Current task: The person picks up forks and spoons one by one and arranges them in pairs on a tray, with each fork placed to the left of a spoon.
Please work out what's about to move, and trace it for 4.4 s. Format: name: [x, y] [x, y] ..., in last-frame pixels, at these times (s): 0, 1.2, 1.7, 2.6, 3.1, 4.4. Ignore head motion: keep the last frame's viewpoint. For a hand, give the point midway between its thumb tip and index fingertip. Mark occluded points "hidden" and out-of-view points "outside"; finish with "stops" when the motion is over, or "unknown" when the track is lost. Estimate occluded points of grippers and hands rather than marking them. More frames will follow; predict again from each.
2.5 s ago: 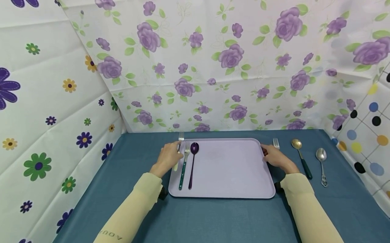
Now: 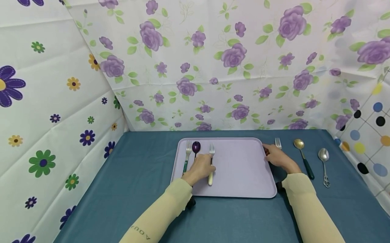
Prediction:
left hand: [210, 163] [211, 166] [203, 151] [177, 144] [175, 146] [176, 149]

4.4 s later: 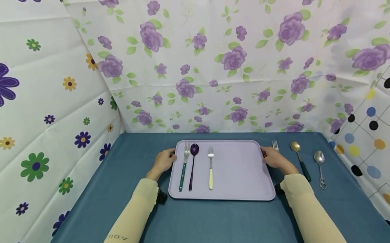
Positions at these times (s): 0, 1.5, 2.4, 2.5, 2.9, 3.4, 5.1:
right hand: [258, 152] [268, 147] [293, 152] [293, 152] [294, 154] stops

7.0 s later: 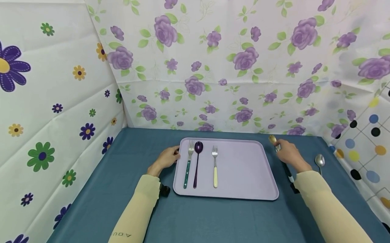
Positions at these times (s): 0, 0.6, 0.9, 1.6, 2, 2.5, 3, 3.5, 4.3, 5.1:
gold spoon with dark green handle: [282, 156] [277, 158] [273, 158] [259, 161] [252, 161] [245, 162] [240, 164] [235, 164] [228, 167] [225, 168]
right hand: [273, 147] [268, 149] [265, 150] [251, 153] [245, 153] [237, 155] [232, 156] [228, 157] [224, 161] [223, 160]

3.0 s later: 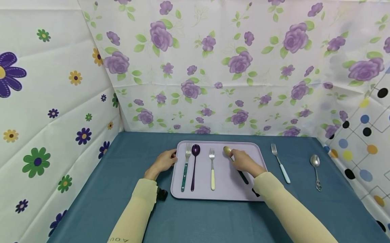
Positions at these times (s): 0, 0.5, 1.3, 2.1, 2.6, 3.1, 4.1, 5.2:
gold spoon with dark green handle: [236, 165] [232, 166] [225, 168] stops
right hand: [229, 158] [225, 159] [221, 163] [220, 162] [219, 163] [223, 157] [240, 147] [264, 149]

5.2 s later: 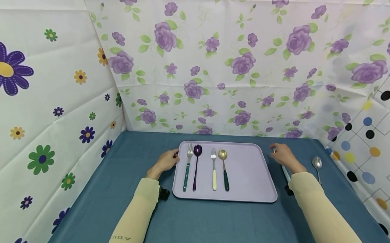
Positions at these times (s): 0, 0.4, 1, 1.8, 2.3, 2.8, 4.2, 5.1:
fork with light blue handle: [282, 165] [282, 165] [283, 165] [283, 165] [280, 162] [274, 161] [254, 164] [247, 167]
right hand: [266, 150] [271, 153] [276, 158] [275, 158] [273, 156] [267, 154] [248, 157] [241, 160]

